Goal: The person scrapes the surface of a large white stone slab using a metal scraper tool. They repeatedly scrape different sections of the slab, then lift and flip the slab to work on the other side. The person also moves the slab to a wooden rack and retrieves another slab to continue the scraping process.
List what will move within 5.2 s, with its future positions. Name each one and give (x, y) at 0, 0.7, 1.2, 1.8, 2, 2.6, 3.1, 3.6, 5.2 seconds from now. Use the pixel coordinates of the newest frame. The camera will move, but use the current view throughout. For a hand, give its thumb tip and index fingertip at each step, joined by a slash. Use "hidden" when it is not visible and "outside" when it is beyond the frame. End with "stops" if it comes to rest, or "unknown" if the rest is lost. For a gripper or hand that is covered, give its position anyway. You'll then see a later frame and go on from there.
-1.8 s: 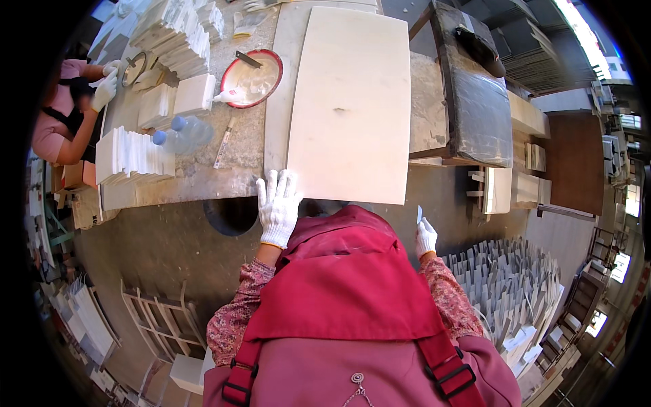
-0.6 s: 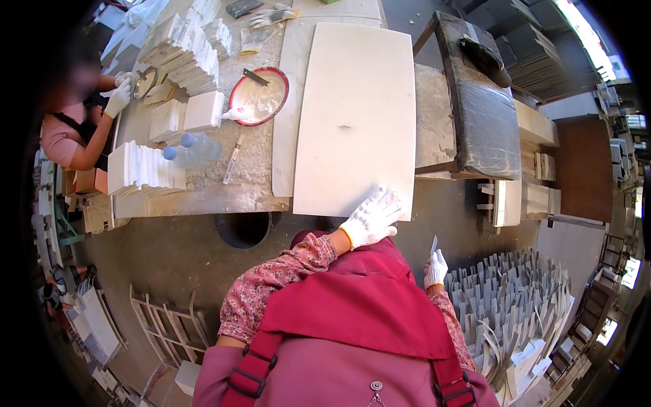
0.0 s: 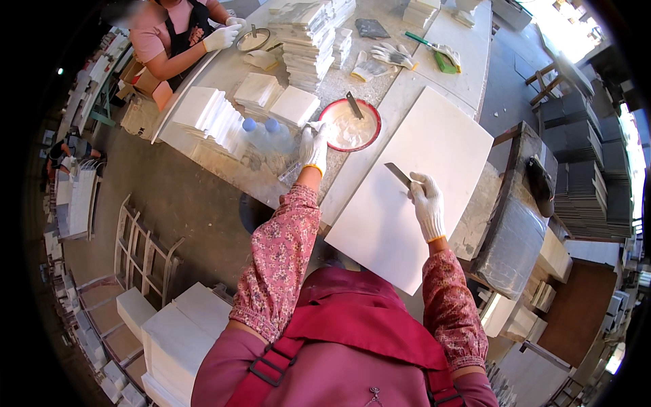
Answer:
flat metal scraper blade: (401, 176) (368, 143) (377, 151) (402, 295) (410, 299) (419, 284) (417, 258) (371, 141) (406, 259)
small white glue bottle: (319, 126) (314, 130) (320, 169) (371, 233) (376, 240) (376, 246) (372, 244) hidden hidden
left hand: (329, 124)/(322, 124) (326, 127)/(325, 127) (328, 167)/(322, 157) (376, 236)/(379, 221) (382, 246)/(384, 230) (382, 249)/(381, 234) (379, 247)/(378, 235) (331, 242)/(328, 227) (397, 278)/(398, 266)
right hand: (415, 183)/(411, 178) (379, 140)/(377, 140) (389, 153)/(387, 152) (408, 305)/(408, 300) (414, 310)/(414, 305) (424, 296)/(426, 291) (424, 269)/(423, 263) (380, 146)/(379, 138) (417, 262)/(424, 257)

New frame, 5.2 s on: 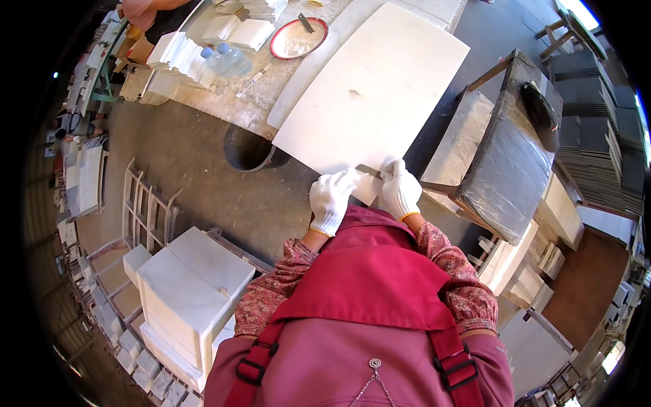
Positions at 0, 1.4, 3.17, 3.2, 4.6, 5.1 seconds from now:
flat metal scraper blade: (370, 171) (430, 197) (416, 195) (412, 192) (380, 169) (371, 160)
left hand: (353, 186)/(353, 171) (357, 186)/(366, 175) (289, 47)/(284, 51) (292, 48)/(286, 53) (340, 180)/(349, 183) (339, 178)/(348, 179)
right hand: (382, 174)/(392, 170) (439, 205)/(438, 207) (414, 203)/(416, 202) (414, 200)/(418, 198) (382, 165)/(381, 164) (385, 171)/(378, 162)

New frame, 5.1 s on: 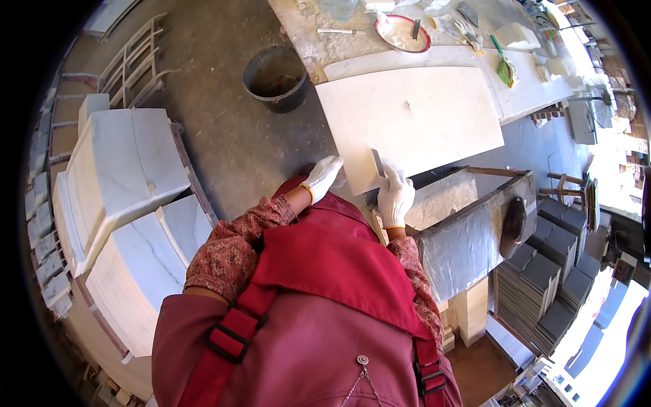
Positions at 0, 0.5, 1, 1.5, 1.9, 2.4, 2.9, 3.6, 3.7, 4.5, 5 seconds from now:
flat metal scraper blade: (378, 163) (376, 169) (375, 170) (373, 177) (373, 166) (364, 184) (378, 165) (377, 188) (407, 202) (382, 175) (407, 208)
left hand: (341, 157)/(345, 163) (348, 164)/(349, 172) (348, 164)/(349, 173) (349, 163)/(351, 171) (348, 163)/(351, 169) (348, 164)/(350, 171) (348, 164)/(345, 175) (343, 155)/(336, 134) (349, 155)/(350, 130) (353, 211)/(356, 206) (374, 200)/(377, 171)
right hand: (383, 178)/(383, 168) (378, 188)/(382, 168) (376, 190)/(380, 170) (377, 198)/(378, 176) (380, 185)/(380, 163) (373, 199)/(372, 178) (383, 186)/(383, 164) (382, 205)/(384, 190) (405, 216)/(410, 206) (386, 190)/(387, 175) (406, 224)/(410, 212)

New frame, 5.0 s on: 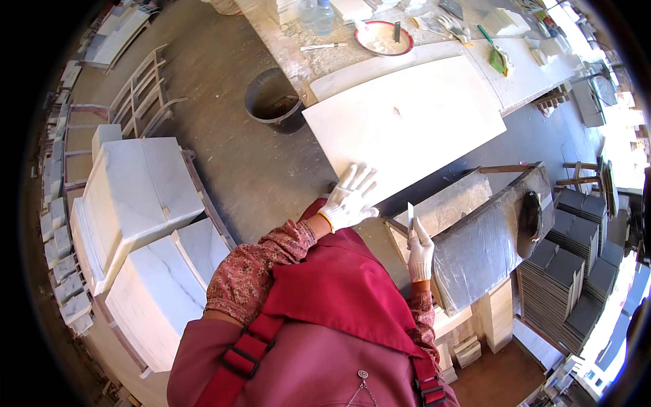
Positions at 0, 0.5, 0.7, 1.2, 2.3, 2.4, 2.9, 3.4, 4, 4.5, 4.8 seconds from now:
white stone slab with a dark spot: (405, 124) (405, 124) (405, 124) (405, 124) (399, 126) (392, 128) (359, 123) (182, 124) (118, 133) (105, 122) (112, 87)
flat metal scraper blade: (411, 216) (414, 180) (404, 129) (398, 50) (396, 55) (396, 55) (396, 55) hidden hidden hidden hidden
left hand: (376, 210)/(377, 180) (362, 220)/(378, 206) (342, 222)/(357, 210) (347, 214)/(354, 197) (330, 115)/(312, 124) (331, 112)/(314, 122) (298, 101)/(298, 113) (113, 123)/(127, 136) (45, 185)/(57, 172) unknown
right hand: (412, 232)/(416, 219) (415, 196)/(418, 188) (405, 146)/(409, 137) (397, 52)/(397, 57) (465, 100)/(470, 105) (446, 83)/(448, 89) (319, 18)/(312, 41) unknown

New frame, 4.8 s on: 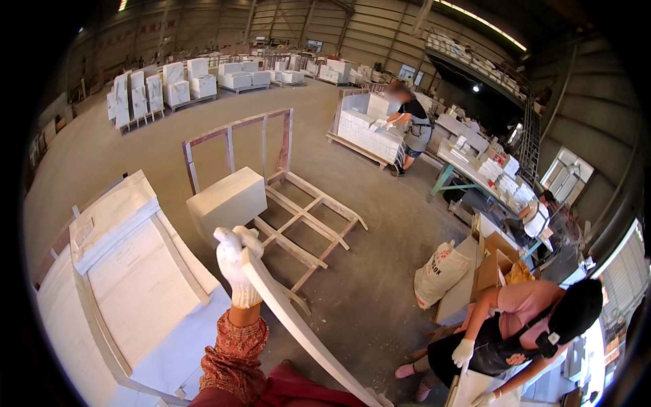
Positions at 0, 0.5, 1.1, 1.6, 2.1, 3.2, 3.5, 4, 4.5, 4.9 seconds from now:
white stone slab with a dark spot: (300, 334) (303, 277) (297, 250) (269, 242) (256, 238) (243, 223) (243, 217) stops
left hand: (220, 224)/(242, 254) (256, 222)/(265, 231) (224, 264)/(230, 266) (213, 268)/(220, 267) (220, 248)/(222, 255) (211, 242)/(208, 247) (192, 228)/(193, 232) (224, 239)/(221, 249) (266, 275)/(263, 280) (262, 345)/(263, 348)
right hand: (409, 378)/(400, 373) (411, 283)/(401, 281) (354, 217)/(348, 223) (306, 211)/(310, 217) (287, 205)/(292, 209) (282, 212)/(286, 215) (274, 261)/(276, 264) (267, 235)/(266, 238) (334, 277)/(336, 277) (330, 273)/(334, 277)

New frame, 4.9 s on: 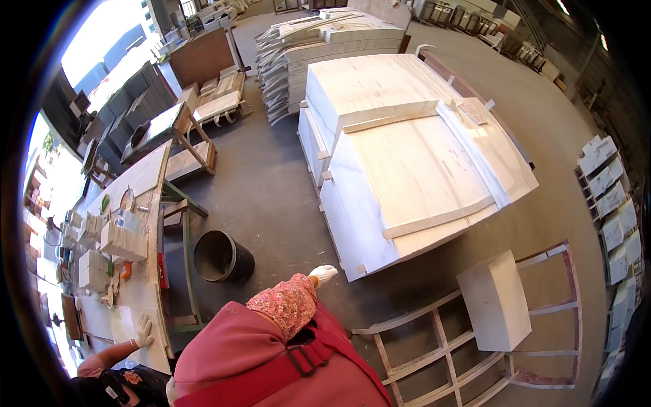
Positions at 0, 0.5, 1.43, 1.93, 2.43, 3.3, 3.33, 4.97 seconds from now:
white stone slab with grey veins: hidden (334, 112) (334, 112) (333, 108) (330, 116) (286, 127) (282, 126) (175, 139)
left hand: (338, 270)/(337, 270) (241, 245)/(244, 248) (228, 174)/(231, 180) (298, 85)/(300, 89) (323, 74)/(325, 78) (305, 74)/(304, 79) (306, 74)/(304, 79) (207, 137)/(202, 133)
right hand: (369, 381)/(362, 381) (351, 270)/(351, 273) (375, 131)/(374, 144) (366, 129)/(361, 140) (363, 140)/(359, 151) (267, 147)/(266, 141) (255, 146)/(254, 140) (124, 127)/(125, 134)

